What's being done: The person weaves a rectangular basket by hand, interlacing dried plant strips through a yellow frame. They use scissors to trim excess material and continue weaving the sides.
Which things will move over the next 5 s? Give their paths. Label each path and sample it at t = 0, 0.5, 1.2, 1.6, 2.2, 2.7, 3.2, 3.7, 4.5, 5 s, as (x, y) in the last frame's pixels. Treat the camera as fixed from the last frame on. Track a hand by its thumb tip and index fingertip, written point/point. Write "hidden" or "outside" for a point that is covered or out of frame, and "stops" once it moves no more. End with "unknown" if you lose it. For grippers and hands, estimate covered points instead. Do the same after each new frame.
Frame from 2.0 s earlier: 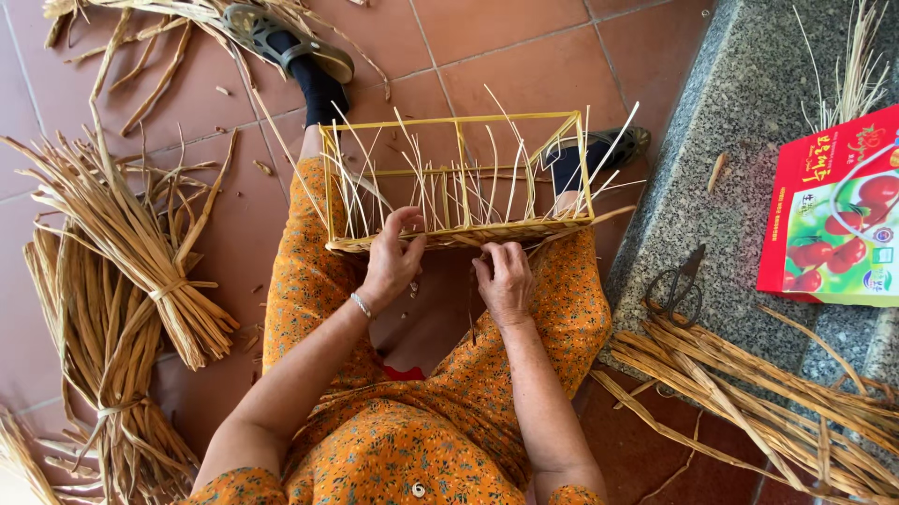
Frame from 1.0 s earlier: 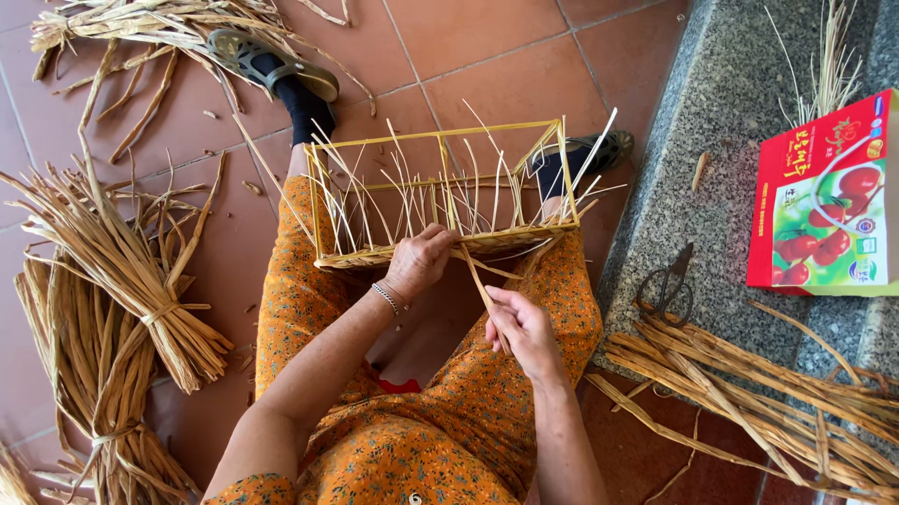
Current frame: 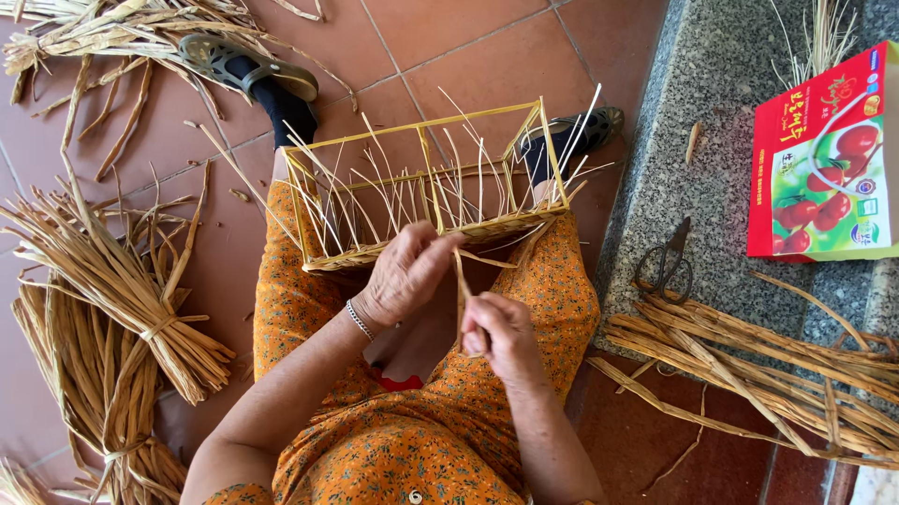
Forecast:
dried plant weaving strip: (464, 295) (412, 277) (429, 259) (427, 261) (424, 244) (491, 310) (470, 278) (470, 257) (468, 281) (463, 276)
left hand: (445, 259)/(453, 233) (444, 214)/(451, 204) (454, 210)/(459, 200) (454, 217)/(458, 206) (454, 208)/(456, 203) (436, 221)/(446, 208) (442, 237)/(446, 221) (444, 234)/(446, 227) (467, 278)/(470, 280) (465, 278)/(466, 279)
right hand: (478, 303)/(470, 329) (460, 241)/(463, 236) (447, 221)/(459, 223) (446, 220)/(455, 217) (449, 236)/(454, 239) (545, 398)/(549, 399) (477, 296)/(489, 274) (475, 271)/(479, 273) (476, 284)/(478, 281) (471, 276)/(473, 276)

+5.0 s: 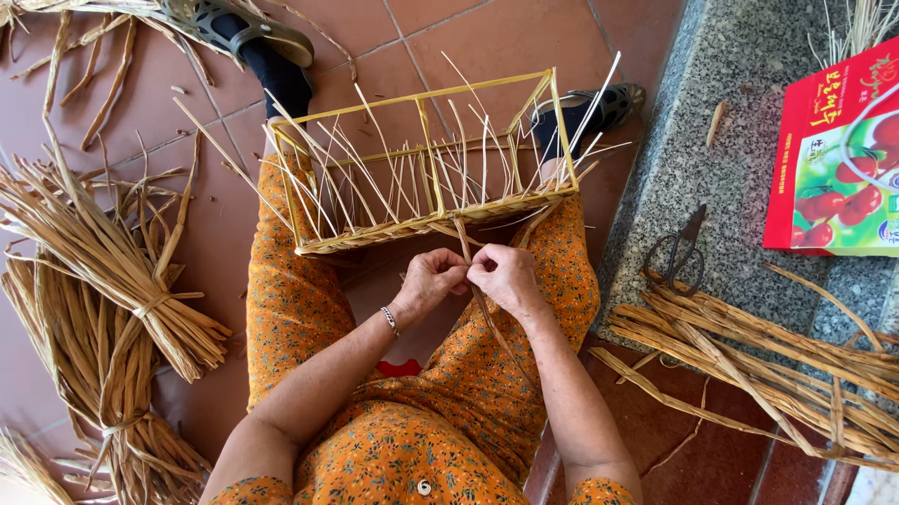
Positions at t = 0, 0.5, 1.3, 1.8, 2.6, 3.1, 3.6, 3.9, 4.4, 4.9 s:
black scissors: (680, 251) (680, 251) (680, 251) (680, 251) (680, 251) (680, 251) (680, 251) (680, 251) (709, 228) (580, 257)
dried plant weaving strip: (468, 264) (468, 265) (464, 263) (439, 265) (402, 278) (427, 320) (372, 306) (339, 263) (378, 246) (378, 246)
thin plant fiber offcut: hidden hidden hidden (487, 237) (550, 302) (493, 305) (490, 311) (490, 311) (490, 311) (473, 290)
left hand: (469, 266)/(470, 266) (468, 264)/(471, 263) (468, 265)/(468, 267) (425, 256)/(424, 257) (395, 283)/(398, 293) (415, 367)/(420, 382) (359, 330)/(366, 316) (287, 281)/(284, 275) (425, 305)/(431, 287) (477, 239)/(473, 241)
right hand: (476, 264)/(478, 264) (477, 265)/(475, 268) (473, 263)/(473, 260) (510, 240)/(501, 253) (560, 305)/(558, 321) (537, 391)/(535, 394) (544, 349)/(547, 346) (676, 266)/(683, 263) (695, 233)/(729, 221) (566, 272)/(567, 232)

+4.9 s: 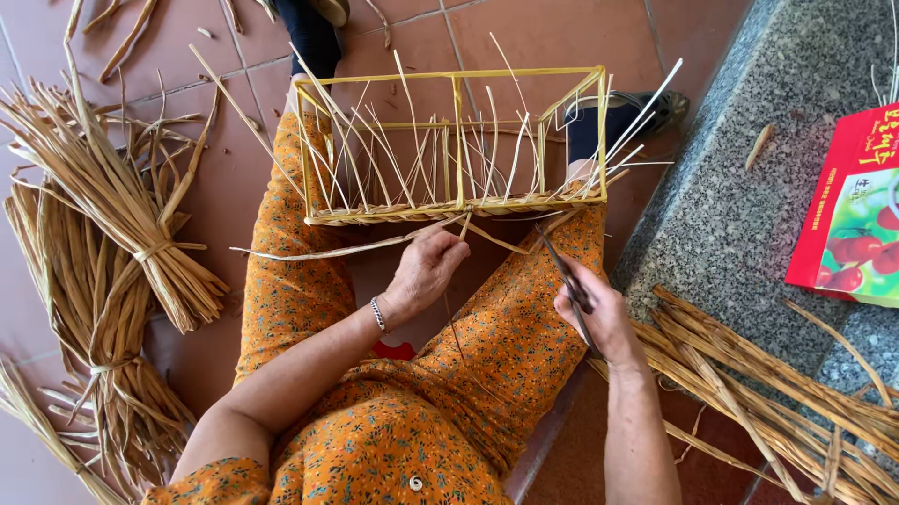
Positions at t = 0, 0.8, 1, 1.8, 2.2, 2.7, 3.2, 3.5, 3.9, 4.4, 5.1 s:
black scissors: (570, 286) (488, 269) (487, 268) (644, 383) (612, 470) (606, 495) (617, 491) stops
dried plant weaving strip: (344, 251) (344, 251) (344, 251) (344, 251) (344, 251) (344, 251) (428, 310) (456, 337) (558, 326) (446, 269) (430, 244)
thin plant fiber offcut: (449, 306) (418, 302) (416, 303) (396, 276) (396, 301) stops
left hand: (464, 249)/(460, 250) (456, 236)/(456, 236) (456, 236)/(455, 237) (391, 277)/(383, 279) (359, 222)/(361, 203) (368, 228)/(382, 210) (404, 351)/(406, 342) (424, 409)/(422, 412) (420, 316)/(430, 299) (455, 218)/(470, 201) (479, 189)/(485, 189)
right hand: (553, 301)/(562, 256) (521, 251)/(462, 254) (516, 250)/(460, 254) (639, 373)/(643, 360) (599, 441)/(622, 451) (589, 489)/(612, 498) (556, 369)/(568, 362) (442, 327)/(450, 312) (616, 360)/(601, 342) (483, 263)/(465, 266) (489, 210)/(497, 215)

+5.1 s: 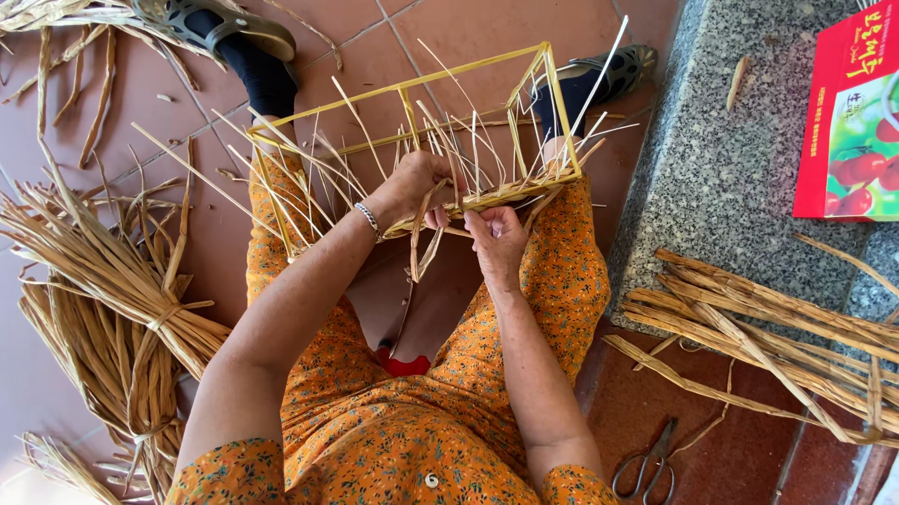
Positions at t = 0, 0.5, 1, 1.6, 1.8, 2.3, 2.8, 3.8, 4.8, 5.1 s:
dried plant weaving strip: (417, 260) (417, 256) (416, 255) (514, 235) (528, 231) (536, 231) (546, 224) (488, 254) (489, 248) (478, 233)
left hand: (454, 194)/(460, 193) (456, 183)/(463, 179) (460, 193)/(468, 193) (467, 192)/(471, 189) (448, 196)/(468, 191) (453, 198)/(472, 185) (463, 191)/(446, 193) (465, 209)/(461, 204) (461, 197)/(447, 169) (472, 209)/(474, 192)
right hand: (469, 212)/(479, 215) (467, 206)/(482, 210) (466, 215)/(476, 211) (577, 267)/(580, 272) (609, 278)/(612, 282) (579, 254)/(591, 229) (497, 204)/(516, 213) (488, 264)/(498, 267) (506, 261)/(499, 280) (496, 235)/(484, 255)

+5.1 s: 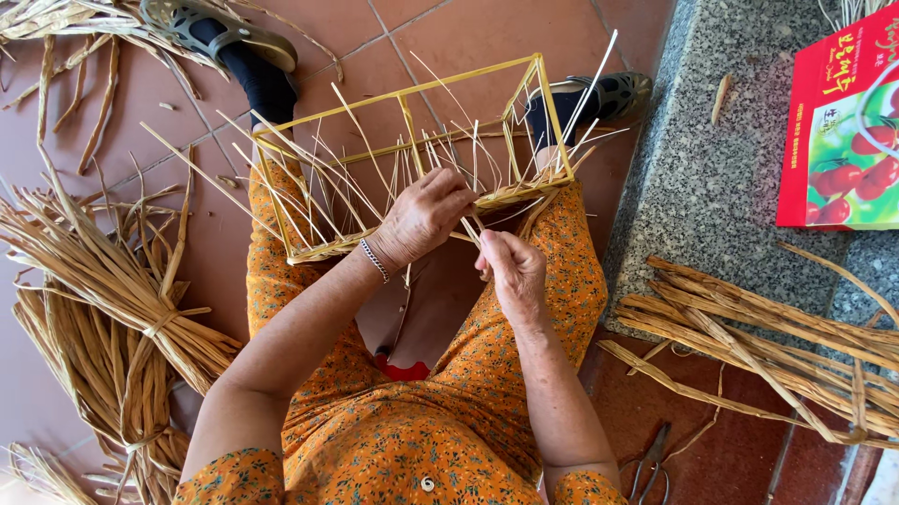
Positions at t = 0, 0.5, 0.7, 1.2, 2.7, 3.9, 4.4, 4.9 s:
dried plant weaving strip: (476, 236) (457, 227) (457, 228) (442, 228) (505, 283) (515, 241) (564, 240) (477, 243)
left hand: (471, 211)/(473, 194) (455, 197)/(464, 189) (459, 200)/(462, 189) (470, 205)/(473, 193) (461, 201)/(469, 195) (461, 209)/(466, 206) (474, 209)/(466, 204) (453, 191)/(437, 173)
right hand: (494, 237)/(482, 257) (468, 216)/(473, 215) (466, 212)/(475, 214) (462, 217)/(470, 210) (538, 356)/(539, 356) (526, 244)/(518, 238) (537, 254)/(525, 253) (486, 259)/(489, 275)

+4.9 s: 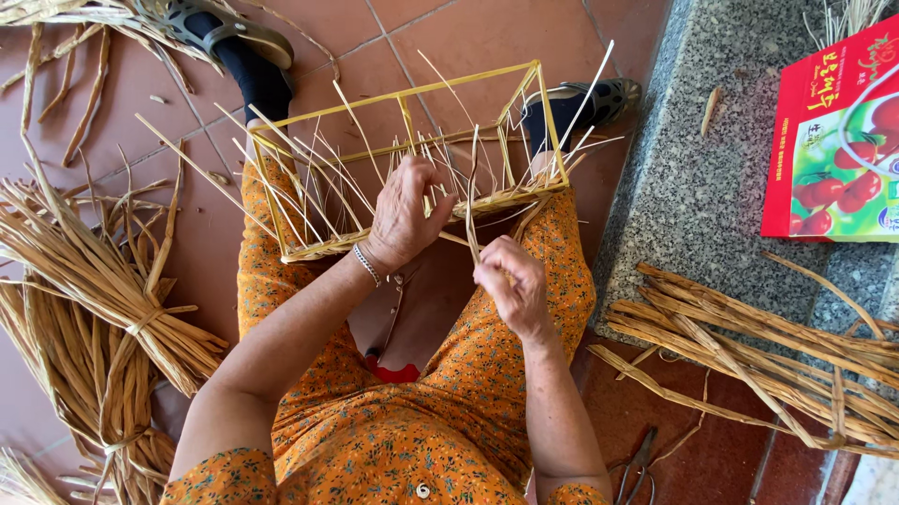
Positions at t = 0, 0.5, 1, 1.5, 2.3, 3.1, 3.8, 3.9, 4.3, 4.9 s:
dried plant weaving strip: (473, 250) (470, 235) (474, 194) (475, 198) (481, 195) (499, 218) (541, 245) (541, 245) (543, 234) (510, 259)
left hand: (450, 197)/(435, 180) (458, 206)/(461, 193) (476, 186)/(480, 184) (475, 200)/(481, 188) (484, 201)/(481, 187) (472, 192)/(479, 192) (480, 210)/(483, 203) (488, 199)/(482, 197) (484, 187)/(484, 191) (463, 171)/(488, 173)
right hand: (482, 265)/(484, 281) (483, 243)/(473, 258) (480, 211)/(487, 214) (480, 207)/(495, 210) (483, 208)/(492, 208) (531, 242)/(533, 247) (594, 260)/(612, 227) (571, 233)/(595, 209) (491, 215)/(506, 223) (521, 286)/(521, 261)

